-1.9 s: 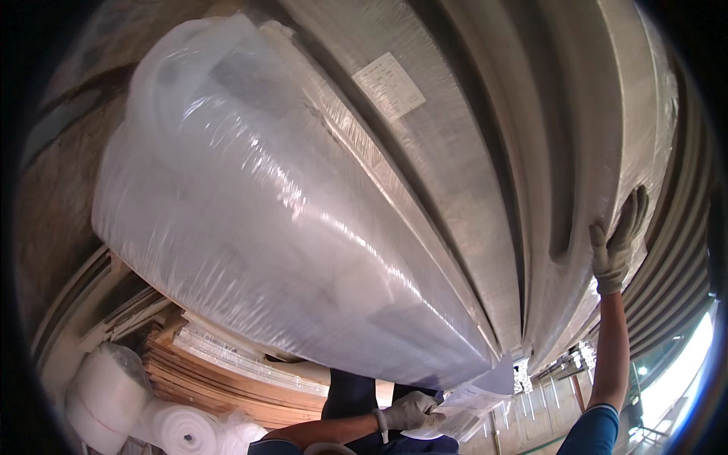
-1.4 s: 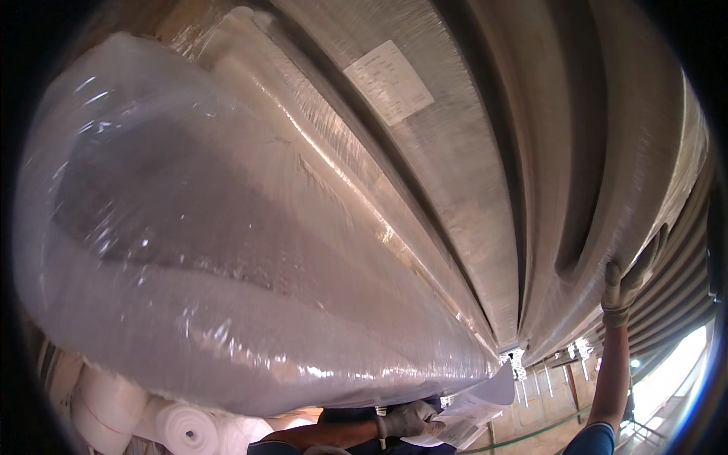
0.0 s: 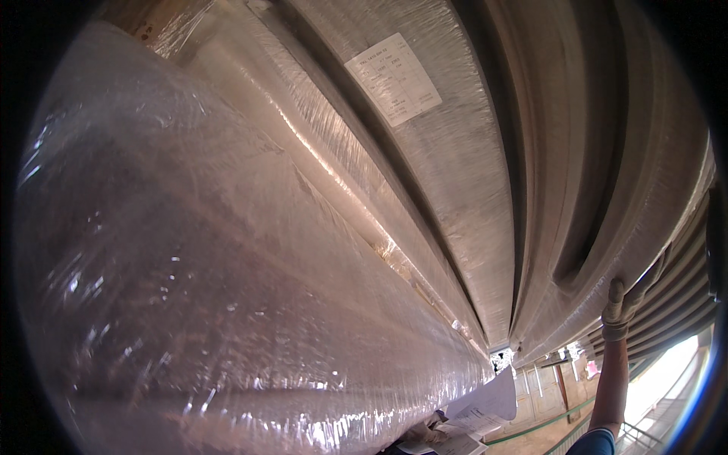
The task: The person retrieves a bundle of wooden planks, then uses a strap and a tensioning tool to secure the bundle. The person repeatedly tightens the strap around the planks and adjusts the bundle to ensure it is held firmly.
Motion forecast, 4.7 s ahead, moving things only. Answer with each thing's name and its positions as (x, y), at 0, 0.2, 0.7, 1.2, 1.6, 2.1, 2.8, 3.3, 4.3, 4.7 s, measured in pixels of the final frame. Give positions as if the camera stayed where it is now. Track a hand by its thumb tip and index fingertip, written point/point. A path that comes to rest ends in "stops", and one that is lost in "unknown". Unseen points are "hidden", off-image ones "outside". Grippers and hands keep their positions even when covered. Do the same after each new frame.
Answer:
white paper sheets with labels: (473, 416) (472, 417) (473, 416) (470, 419) (463, 421) (454, 426) (449, 454) outside outside outside
left hand: (446, 440)/(443, 437) (445, 440)/(441, 437) (442, 443)/(438, 437) (444, 443)/(435, 437) (442, 439)/(433, 435) (432, 437)/(430, 426) outside outside outside outside
right hand: (617, 285)/(664, 249) (616, 286)/(663, 250) (613, 285)/(660, 252) (611, 285)/(659, 254) (606, 279)/(656, 249) (596, 248)/(644, 224) (495, 380)/(494, 373) (471, 406)/(479, 398) (467, 424)/(474, 416) (457, 412)/(458, 408)

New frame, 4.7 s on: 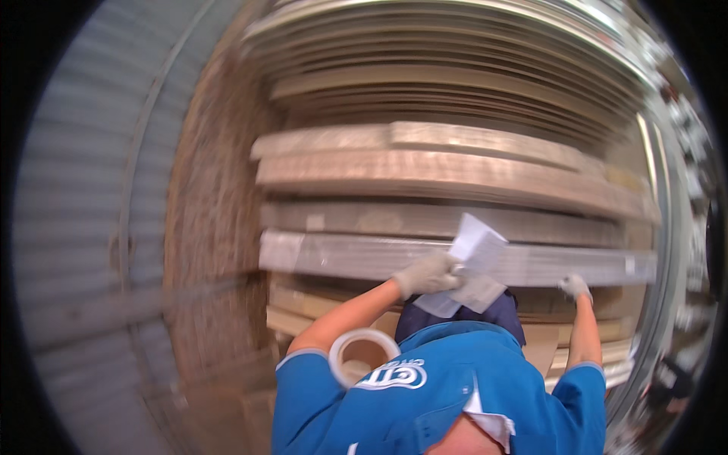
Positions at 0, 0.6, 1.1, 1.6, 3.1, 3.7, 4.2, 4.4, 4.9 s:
white paper sheets with labels: (471, 271) (474, 285) (519, 296) (619, 302) (626, 317) (660, 343) (670, 351) (679, 342) (694, 322)
left hand: (455, 282)/(454, 279) (462, 290)/(464, 288) (512, 300)/(513, 295) (617, 304)/(615, 300) (627, 315)/(623, 313) (661, 340)/(659, 339) (675, 341)/(673, 342) (683, 333)/(681, 334) (696, 317)/(694, 317)
right hand: (558, 284)/(563, 283) (535, 340)/(541, 340) (532, 356)/(534, 358) (583, 352)/(578, 355) (569, 363)/(561, 370) (588, 382)/(581, 383) (602, 374)/(593, 378) (614, 371)/(606, 376) (647, 354)/(638, 355)

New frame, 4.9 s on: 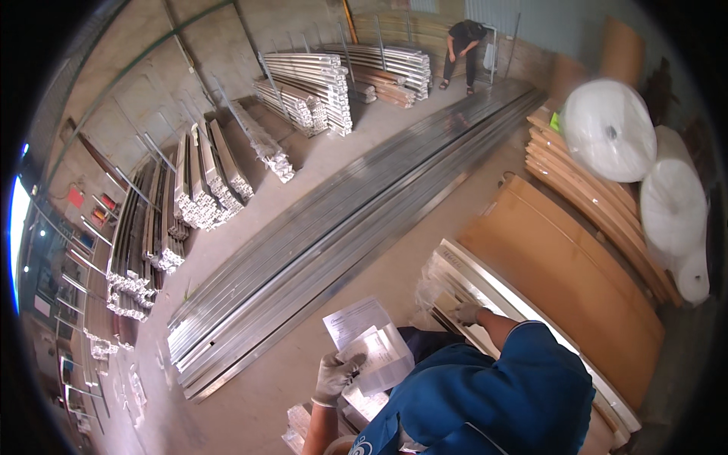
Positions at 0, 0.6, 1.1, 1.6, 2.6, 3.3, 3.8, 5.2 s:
white paper sheets with labels: (369, 345) (307, 264) (300, 229) (308, 228) (333, 212) (327, 216) (298, 240) (153, 417)
left hand: (363, 359)/(363, 354) (298, 269)/(298, 267) (291, 237)/(292, 236) (283, 236)/(284, 234) (291, 230)/(295, 225) (292, 229)/(293, 225) (267, 261)/(269, 260) (154, 435)/(156, 434)
right hand: (444, 315)/(452, 320) (341, 245)/(333, 275) (331, 242)/(320, 260) (352, 215)/(344, 224) (363, 186)/(361, 188) (360, 191)/(359, 195) (318, 207)/(319, 211) (141, 390)/(144, 391)

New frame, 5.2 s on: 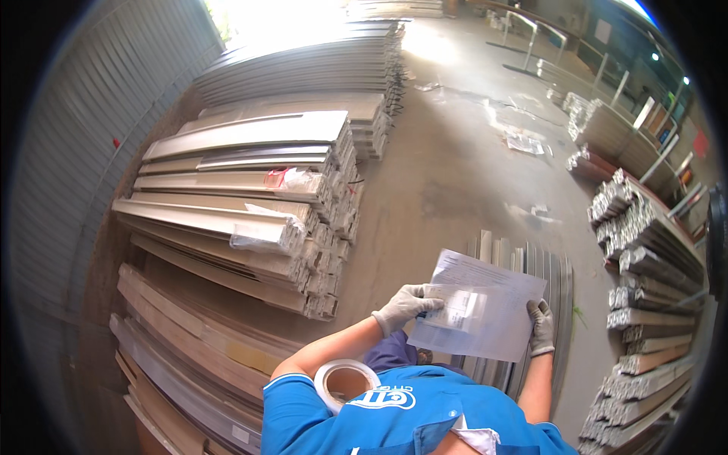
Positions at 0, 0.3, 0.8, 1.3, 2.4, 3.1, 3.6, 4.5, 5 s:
white paper sheets with labels: (478, 307) (466, 216) (479, 131) (493, 85) (543, 112) (543, 87) (563, 100) (619, 149) (630, 188)
left hand: (443, 303)/(446, 298) (432, 206)/(434, 206) (448, 118)/(448, 121) (467, 73)/(469, 75) (534, 93)/(535, 96) (528, 73)/(531, 76) (553, 85)/(554, 89) (618, 144)/(617, 147) (632, 185)/(630, 190)
right hand: (530, 302)/(528, 299) (514, 214)/(514, 213) (520, 139)/(519, 140) (519, 91)/(520, 94) (551, 126)/(554, 134) (555, 96)/(556, 101) (572, 113)/(572, 120) (549, 184)/(547, 191) (543, 190)/(542, 187)

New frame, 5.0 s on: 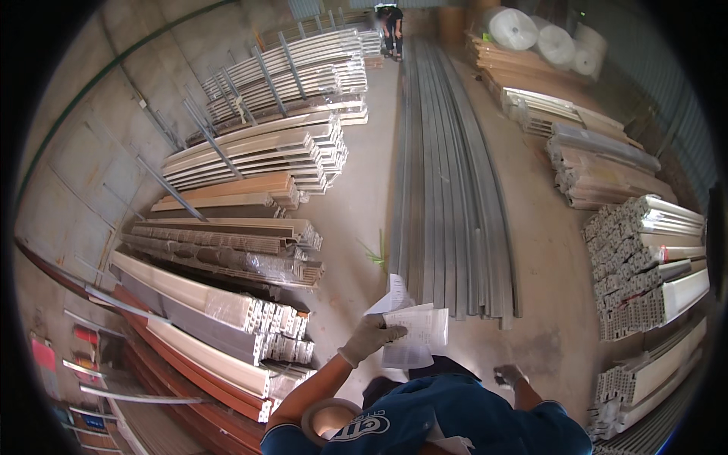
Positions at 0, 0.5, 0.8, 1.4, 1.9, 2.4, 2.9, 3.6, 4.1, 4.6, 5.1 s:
white paper sheets with labels: (409, 326) (394, 231) (362, 195) (371, 112) (384, 92) (390, 72) (391, 54) (394, 42) (397, 34) (385, 29) (382, 29)
left hand: (404, 330)/(404, 326) (377, 235)/(378, 237) (348, 191)/(347, 191) (353, 111)/(357, 113) (361, 85)/(362, 86) (374, 67)/(375, 70) (376, 52)/(376, 55) (382, 38)/(382, 40) (385, 32)/(385, 34) (382, 29)/(382, 30) (380, 29)/(379, 30)
right hand: (494, 368)/(494, 372) (455, 256)/(455, 259) (444, 250)/(445, 254) (419, 184)/(430, 182) (405, 102)/(405, 106) (410, 77)/(411, 78) (408, 53)/(409, 55) (411, 44)/(412, 45) (414, 34)/(414, 35) (414, 47)/(414, 48) (411, 49)/(412, 50)

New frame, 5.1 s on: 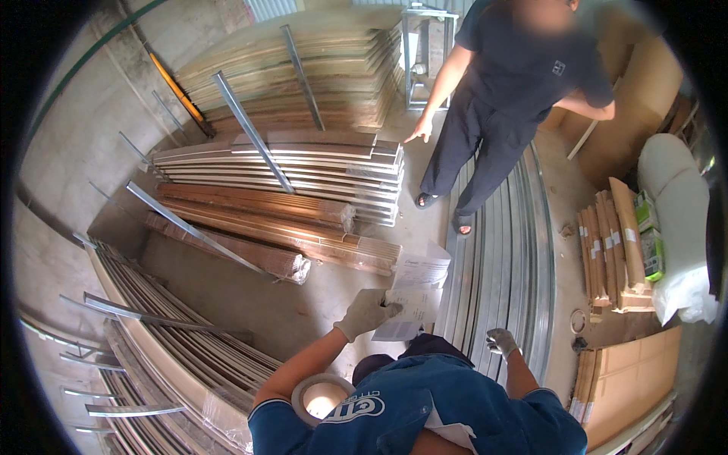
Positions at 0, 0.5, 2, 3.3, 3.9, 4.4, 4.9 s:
white paper sheets with labels: (413, 295) (385, 274) (347, 321) outside hidden hidden hidden
left hand: (399, 307)/(396, 302) (376, 283)/(372, 280) (344, 342)/(340, 339) outside unknown
right hand: (488, 333)/(487, 333) (469, 309)/(471, 311) (409, 270)/(413, 271) outside outside unknown

